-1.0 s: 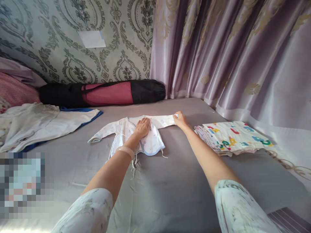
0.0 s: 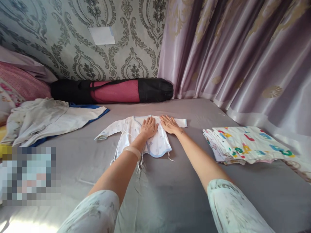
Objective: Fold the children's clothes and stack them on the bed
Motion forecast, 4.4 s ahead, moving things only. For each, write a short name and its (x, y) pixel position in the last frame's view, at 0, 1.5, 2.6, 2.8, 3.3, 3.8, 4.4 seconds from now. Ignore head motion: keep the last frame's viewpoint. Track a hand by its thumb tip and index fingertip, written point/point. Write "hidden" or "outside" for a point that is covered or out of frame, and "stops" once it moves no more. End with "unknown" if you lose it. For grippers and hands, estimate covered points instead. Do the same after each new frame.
left hand: (157, 124)/(154, 119) (105, 138)/(102, 131) (88, 134)/(95, 131) (93, 129)/(92, 131) (93, 126)/(93, 125) (102, 126)/(102, 122) (118, 127)/(117, 122)
right hand: (161, 121)/(160, 117) (125, 125)/(129, 119) (127, 125)/(130, 119) (127, 125)/(130, 119) unknown

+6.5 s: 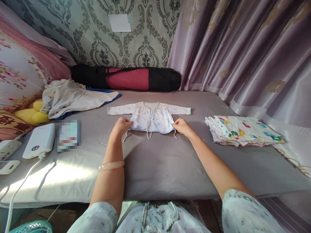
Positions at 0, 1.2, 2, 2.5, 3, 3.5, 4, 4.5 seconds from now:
left hand: (132, 123)/(129, 125) (145, 124)/(146, 124) (151, 120)/(153, 123) (150, 124)/(153, 127) (130, 122)/(130, 125) (132, 126)/(130, 126) (131, 125)/(130, 123) (139, 126)/(138, 123)
right hand: (174, 125)/(174, 126) (155, 123)/(154, 124) (153, 114)/(153, 113) (151, 117)/(151, 115) (153, 108)/(152, 109) (152, 111)/(152, 108) (150, 106)/(149, 105) (137, 109)/(139, 104)

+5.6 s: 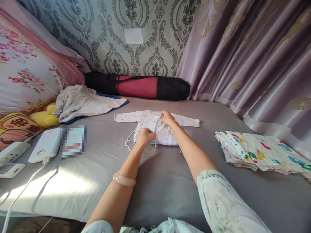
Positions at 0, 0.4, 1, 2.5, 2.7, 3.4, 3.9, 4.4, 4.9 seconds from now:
left hand: (154, 135)/(153, 137) (151, 137)/(151, 138) (151, 134)/(150, 132) (166, 133)/(165, 128) (164, 135)/(158, 127) (164, 135)/(159, 127) (164, 135)/(161, 128) (140, 125)/(141, 125) (137, 133)/(134, 135)
right hand: (162, 116)/(161, 115) (161, 118)/(160, 116) (174, 121)/(170, 118) (171, 125)/(169, 120) (165, 127)/(167, 121) (161, 118)/(164, 114) (162, 115)/(164, 112) (153, 123)/(157, 117) (151, 128)/(156, 121)

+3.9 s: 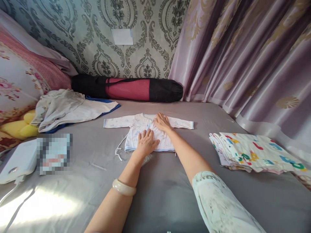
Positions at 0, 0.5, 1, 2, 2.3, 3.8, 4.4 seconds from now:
left hand: (157, 140)/(154, 133) (131, 130)/(132, 130) (128, 139)/(125, 143) (154, 138)/(153, 130) (155, 142)/(151, 131) (161, 125)/(161, 123) (170, 126)/(167, 120)
right hand: (155, 119)/(157, 114) (145, 127)/(150, 120) (144, 133)/(149, 125) (157, 131)/(160, 124) (157, 131)/(159, 125) (190, 122)/(189, 121) (191, 121)/(191, 122)

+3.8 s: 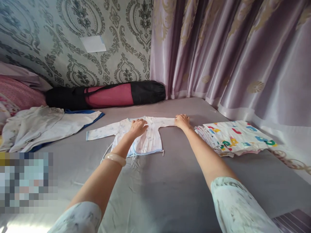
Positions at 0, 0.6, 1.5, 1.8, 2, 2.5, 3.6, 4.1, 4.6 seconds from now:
left hand: (147, 127)/(147, 125) (157, 126)/(154, 121) (158, 128)/(153, 120) (141, 127)/(140, 119) (130, 130)/(131, 123) (129, 132)/(130, 127) (130, 132)/(133, 126) stops
right hand: (175, 119)/(175, 118) (176, 118)/(177, 119) (156, 108)/(152, 110) (150, 109)/(150, 111) (145, 113)/(148, 113) (128, 126)/(134, 125) (141, 122)/(145, 116) (146, 122)/(151, 117) (141, 123)/(145, 117)

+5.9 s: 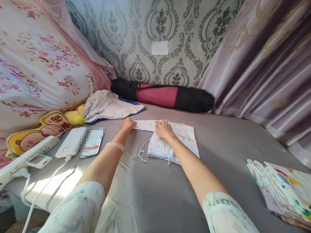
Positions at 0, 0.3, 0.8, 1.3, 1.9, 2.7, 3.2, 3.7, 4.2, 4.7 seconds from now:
left hand: (135, 123)/(133, 121) (134, 119)/(134, 119) (146, 109)/(145, 110) (167, 116)/(165, 118) (157, 119)/(158, 116) (163, 127)/(165, 122) (171, 131)/(171, 126) (170, 130)/(168, 124) (168, 130)/(165, 123) (166, 137)/(164, 128)
right hand: (156, 126)/(156, 123) (154, 127)/(157, 122) (153, 126)/(158, 119) (184, 123)/(177, 124) (178, 125)/(177, 125) (182, 131)/(182, 124) (173, 132)/(172, 126) (175, 130)/(176, 125) (181, 130)/(185, 126) (178, 136)/(181, 130)

